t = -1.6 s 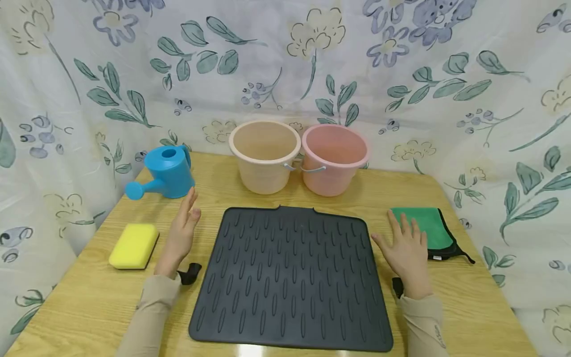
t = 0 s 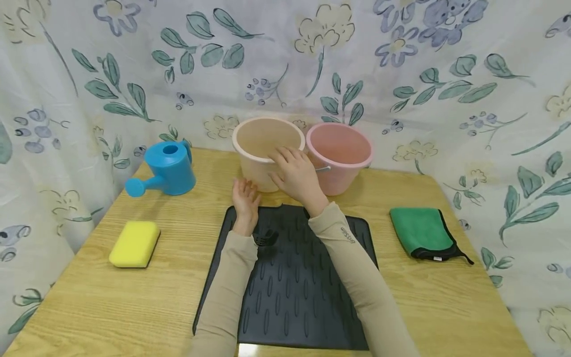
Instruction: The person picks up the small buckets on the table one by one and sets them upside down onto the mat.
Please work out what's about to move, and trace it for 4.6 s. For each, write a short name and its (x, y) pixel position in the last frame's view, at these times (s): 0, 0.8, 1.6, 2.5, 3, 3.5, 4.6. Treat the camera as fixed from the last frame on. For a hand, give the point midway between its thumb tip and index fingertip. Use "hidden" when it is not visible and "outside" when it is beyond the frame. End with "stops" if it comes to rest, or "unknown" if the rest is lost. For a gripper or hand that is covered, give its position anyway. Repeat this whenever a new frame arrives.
cream plastic bucket: (268, 154) (268, 154) (268, 153) (269, 150) (267, 148) (259, 145) (262, 154)
left hand: (235, 178) (244, 175) (246, 180) (238, 175) (231, 171) (215, 165) (225, 161)
right hand: (265, 163) (246, 161) (247, 158) (249, 150) (252, 146) (264, 143) (291, 158)

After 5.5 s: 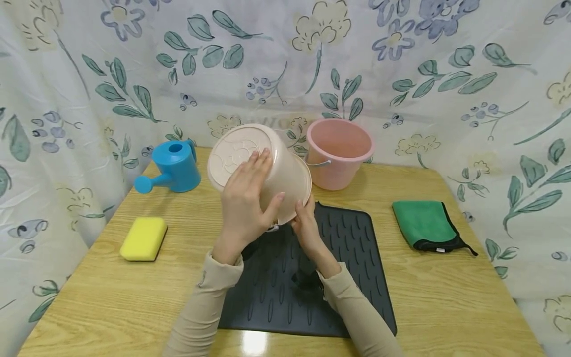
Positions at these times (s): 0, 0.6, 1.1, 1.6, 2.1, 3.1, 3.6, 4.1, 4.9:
cream plastic bucket: (260, 175) (256, 175) (277, 186) (292, 206) (282, 221) (261, 231) (261, 231) stops
left hand: (272, 174) (290, 192) (309, 207) (318, 217) (307, 226) (270, 226) (287, 226) (322, 211) (322, 189)
right hand: (297, 190) (289, 207) (299, 226) (303, 247) (283, 266) (240, 275) (273, 270) (310, 244) (349, 171)

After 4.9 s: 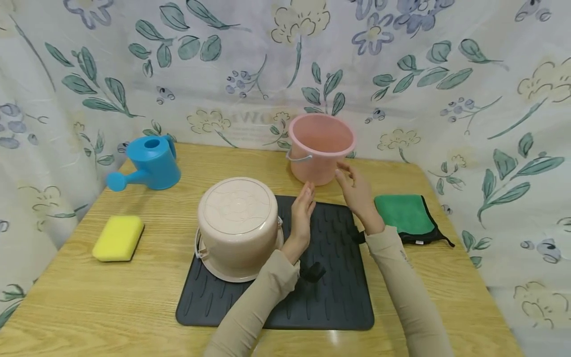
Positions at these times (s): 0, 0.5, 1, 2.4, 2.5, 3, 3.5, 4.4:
pink plastic bucket: (319, 149) (319, 149) (319, 149) (322, 143) (323, 141) (326, 137) (337, 140) (339, 145)
left hand: (302, 184) (295, 179) (297, 172) (304, 167) (304, 168) (304, 170) (308, 168) (306, 161)
right hand: (330, 166) (317, 159) (311, 156) (313, 158) (313, 157) (319, 154) (339, 152) (362, 158)

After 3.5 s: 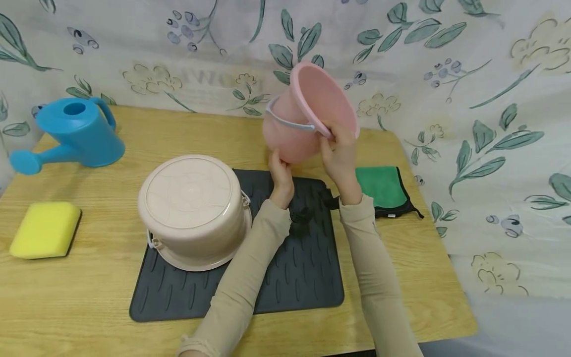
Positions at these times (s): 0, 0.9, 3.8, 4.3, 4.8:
pink plastic bucket: (309, 115) (311, 122) (334, 197) (315, 203) (313, 204)
left hand: (277, 144) (273, 137) (367, 222) (352, 216) (348, 216)
right hand: (312, 128) (338, 135) unknown

